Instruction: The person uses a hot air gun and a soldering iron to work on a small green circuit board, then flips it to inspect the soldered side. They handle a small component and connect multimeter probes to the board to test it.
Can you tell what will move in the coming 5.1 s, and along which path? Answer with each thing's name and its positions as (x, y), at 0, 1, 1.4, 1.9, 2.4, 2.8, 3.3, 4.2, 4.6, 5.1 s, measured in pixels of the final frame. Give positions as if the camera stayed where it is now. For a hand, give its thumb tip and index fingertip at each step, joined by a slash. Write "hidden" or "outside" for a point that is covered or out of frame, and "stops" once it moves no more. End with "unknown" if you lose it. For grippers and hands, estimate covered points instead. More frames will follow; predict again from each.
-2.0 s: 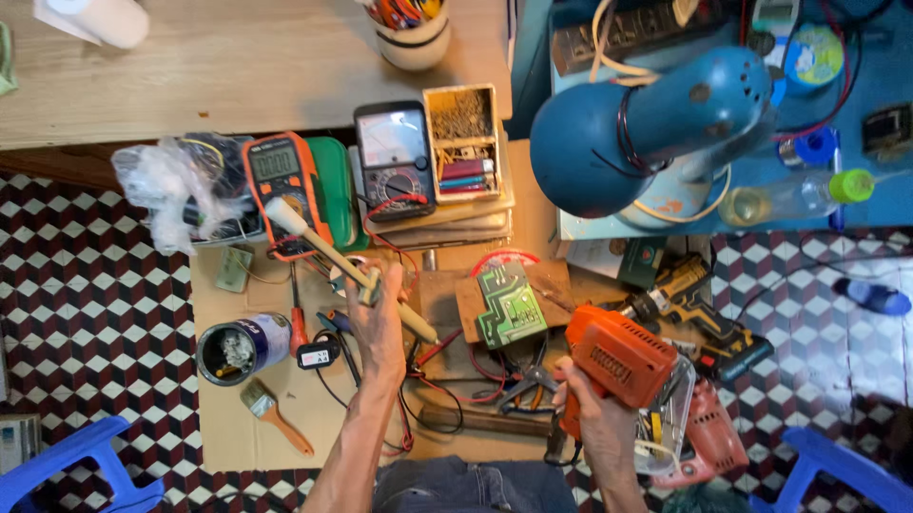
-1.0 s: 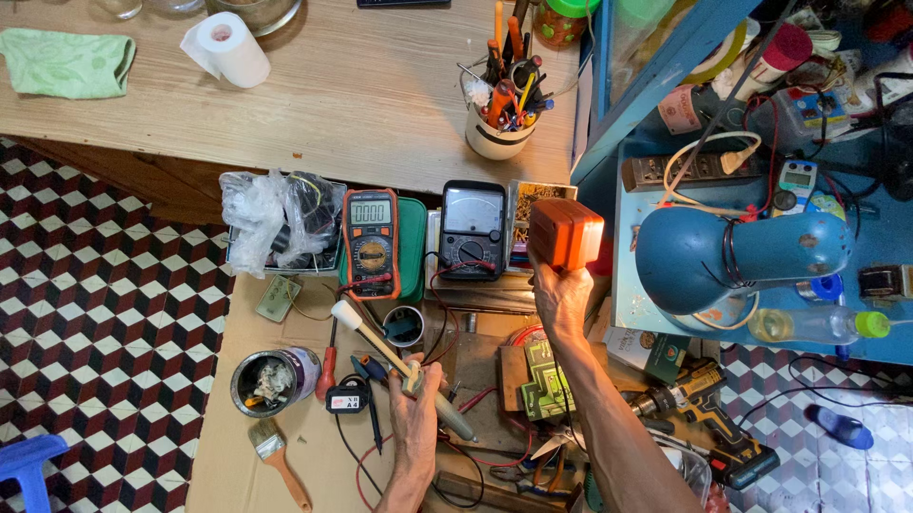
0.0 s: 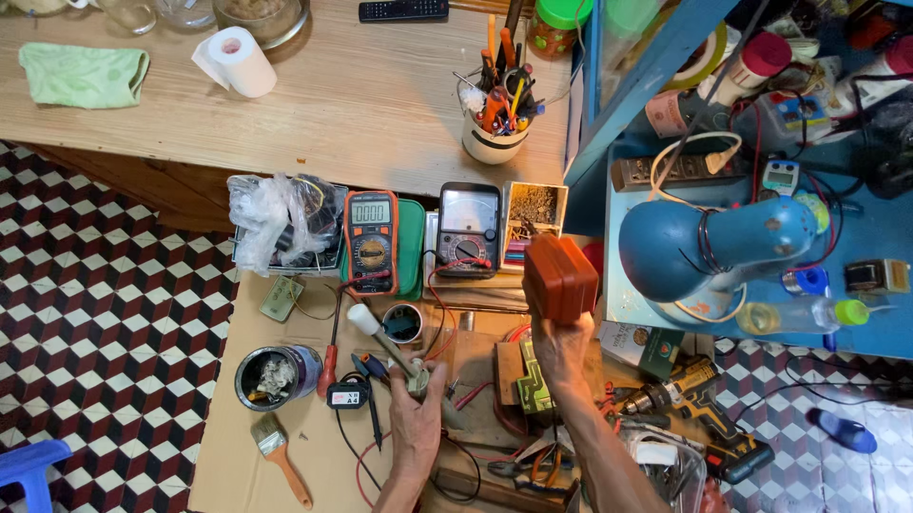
orange soldering gun: (559, 279) outside outside outside (716, 503) outside outside (619, 406) stops
beige desoldering pump with white cap: (411, 372) (548, 463) (544, 468) (547, 486) outside outside (524, 497) (499, 292) stops
left hand: (439, 370)/(423, 358) (543, 482)/(568, 441) (534, 484)/(553, 453) (543, 487)/(547, 472) outside/(605, 503) outside outside/(523, 466) (540, 286)/(517, 280) (542, 284)/(523, 280) (540, 283)/(524, 282)
right hand: (530, 302)/(536, 287) outside/(706, 500) outside/(704, 505) (707, 509)/(708, 493) (666, 505)/(655, 483) outside/(652, 494) (682, 512)/(682, 492) (583, 409)/(585, 404) (580, 409)/(581, 404) (578, 410)/(577, 410)

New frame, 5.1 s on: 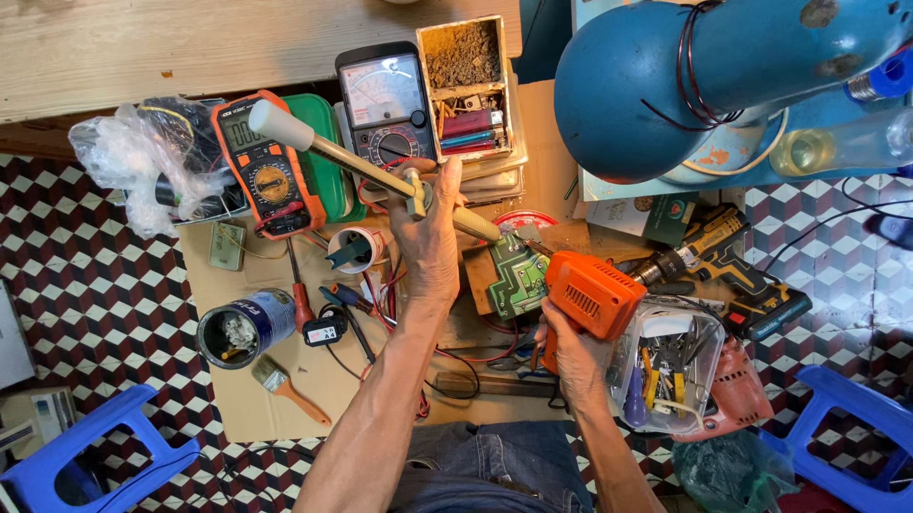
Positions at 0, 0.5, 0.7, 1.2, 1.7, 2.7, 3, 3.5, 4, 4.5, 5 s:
orange soldering gun: (589, 295) (589, 296) (589, 298) (587, 298) (587, 299) (588, 300) (588, 300) (587, 300) (587, 300) (683, 357) (650, 361)
beige desoldering pump with white cap: (404, 190) (410, 185) (411, 184) (407, 183) (410, 181) (417, 179) (419, 178) (425, 176) (431, 170) (490, 315) (496, 400)
left hand: (451, 171)/(439, 169) (457, 165)/(444, 166) (457, 164)/(446, 165) (448, 167)/(438, 166) (451, 162)/(439, 163) (460, 158)/(450, 161) (462, 159)/(452, 162) (471, 161)/(456, 160) (475, 153)/(463, 160) (480, 324)/(488, 285) (504, 407)/(499, 379)
right hand: (545, 305)/(547, 303) (545, 307)/(546, 303) (545, 306)/(547, 305) (544, 306)/(548, 300) (543, 307)/(548, 303) (543, 306)/(546, 303) (544, 307)/(547, 304) (544, 308)/(547, 304) (544, 308)/(548, 303) (629, 355)/(641, 336) (593, 377)/(589, 350)

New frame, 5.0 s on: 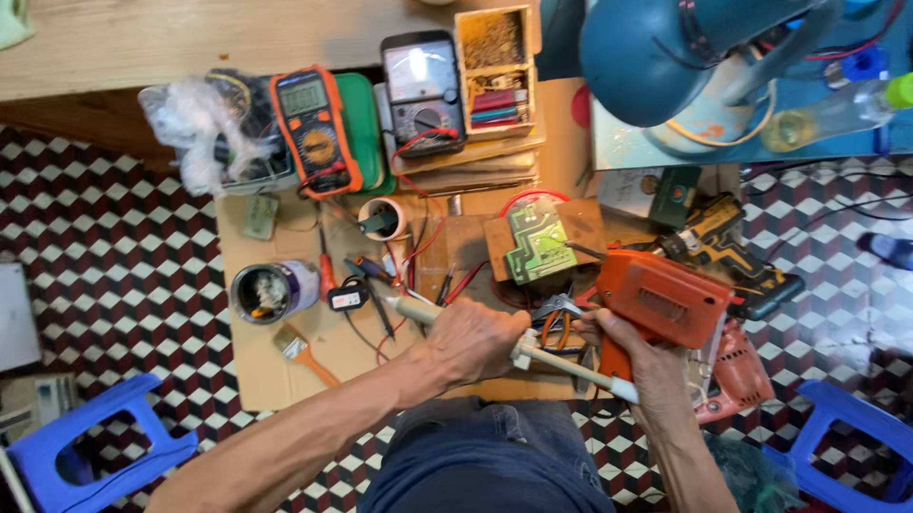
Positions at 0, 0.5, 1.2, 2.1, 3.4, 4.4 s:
orange soldering gun: (658, 301) (648, 330) (656, 287) (597, 261) stops
beige desoldering pump with white cap: (514, 346) (539, 383) (388, 246) (433, 159) (439, 154) (447, 148)
left hand: (521, 353)/(518, 327) (557, 393)/(562, 369) (425, 246)/(402, 234) (469, 142)/(469, 145) (471, 137)/(471, 141) (480, 134)/(476, 137)
right hand: (606, 315)/(602, 297) (604, 348)/(605, 326) (607, 295)/(609, 285) (556, 272)/(556, 269) stops

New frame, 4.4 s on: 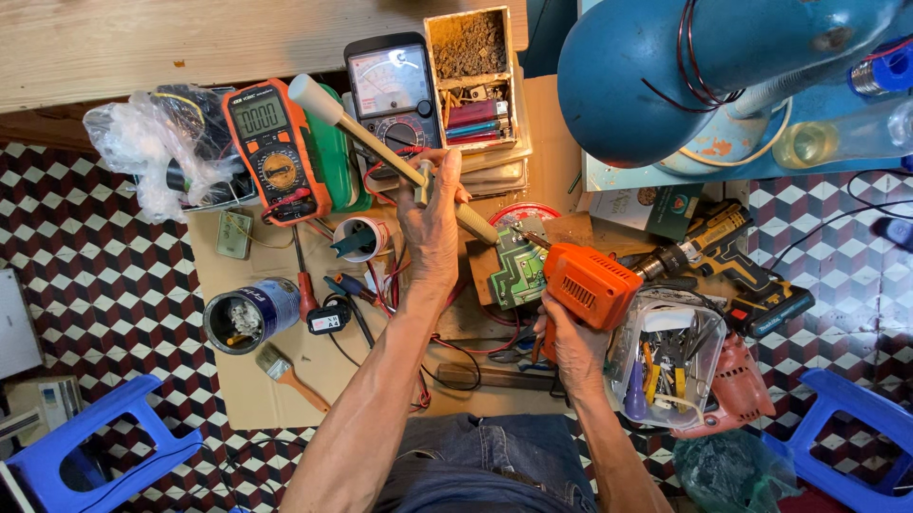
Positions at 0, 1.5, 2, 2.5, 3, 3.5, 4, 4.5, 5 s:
orange soldering gun: (588, 286) (590, 290) (590, 289) (590, 292) (590, 293) (588, 293) (588, 294) (622, 315) (673, 349)
beige desoldering pump with white cap: (414, 175) (415, 167) (415, 167) (414, 170) (417, 167) (419, 164) (428, 162) (367, 161) (448, 345)
left hand: (450, 160)/(448, 160) (454, 150)/(449, 150) (453, 150)/(449, 152) (452, 151)/(453, 153) (453, 146)/(449, 147) (456, 144)/(454, 145) (466, 146)/(459, 146) (420, 160)/(387, 130) (446, 374)/(454, 315)
right hand: (546, 300)/(547, 294) (547, 303)/(546, 296) (548, 300)/(548, 295) (546, 302)/(550, 295) (546, 302)/(550, 294) (545, 303)/(550, 295) (544, 303)/(547, 295) (575, 317)/(576, 305) (622, 353)/(622, 335)

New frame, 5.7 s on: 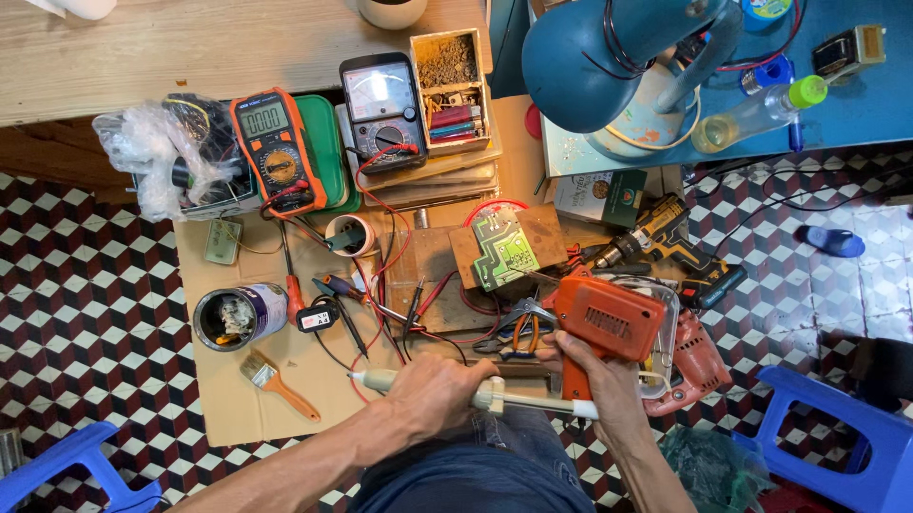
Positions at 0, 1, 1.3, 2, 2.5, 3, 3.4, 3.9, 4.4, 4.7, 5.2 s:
orange soldering gun: (605, 319) (568, 255) (569, 250) (555, 266) (553, 268) (554, 274) (551, 277) stops
beige desoldering pump with white cap: (478, 393) (376, 295) (345, 217) (394, 152) (398, 155) stops
left hand: (471, 406)/(489, 375) (409, 301)/(390, 288) (379, 209)/(371, 196) (421, 138)/(421, 146) (423, 141)/(422, 147) (437, 149)/(422, 147) (445, 150)/(429, 146) (444, 152)/(430, 151) (442, 150)/(430, 150) stops
right hand: (565, 335)/(558, 324) (527, 271)/(528, 262) (531, 263)/(530, 256) (524, 286)/(524, 281) (522, 286)/(525, 278) (519, 291)/(528, 279) (518, 292)/(525, 285) stops

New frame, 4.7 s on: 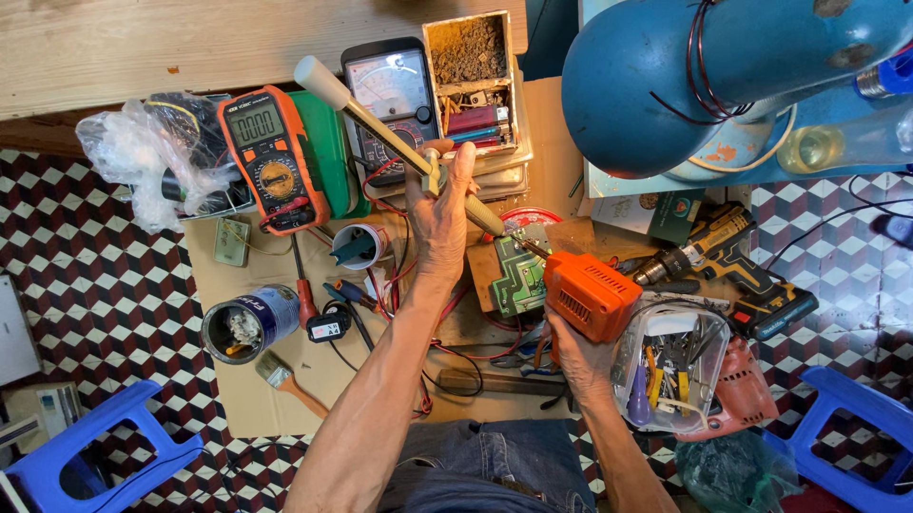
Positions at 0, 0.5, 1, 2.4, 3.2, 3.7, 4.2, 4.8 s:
orange soldering gun: (588, 296) (586, 298) (586, 297) (586, 297) (585, 298) (628, 330) (738, 390) (676, 357)
beige desoldering pump with white cap: (421, 164) (417, 164) (419, 161) (428, 155) (451, 142) (369, 168) (430, 242) (475, 243)
left hand: (465, 156)/(451, 148) (462, 151)/(453, 150) (462, 146)/(456, 148) (472, 147)/(460, 141) (501, 144)/(483, 146) (417, 159)/(392, 144) (449, 252)/(408, 219) (501, 261)/(479, 243)
right hand: (547, 312)/(554, 300) (546, 314)/(554, 302) (547, 312)/(552, 301) (545, 312)/(550, 301) (546, 313)/(551, 303) (580, 333)/(589, 318) (704, 382)/(682, 373) (668, 352)/(641, 357)

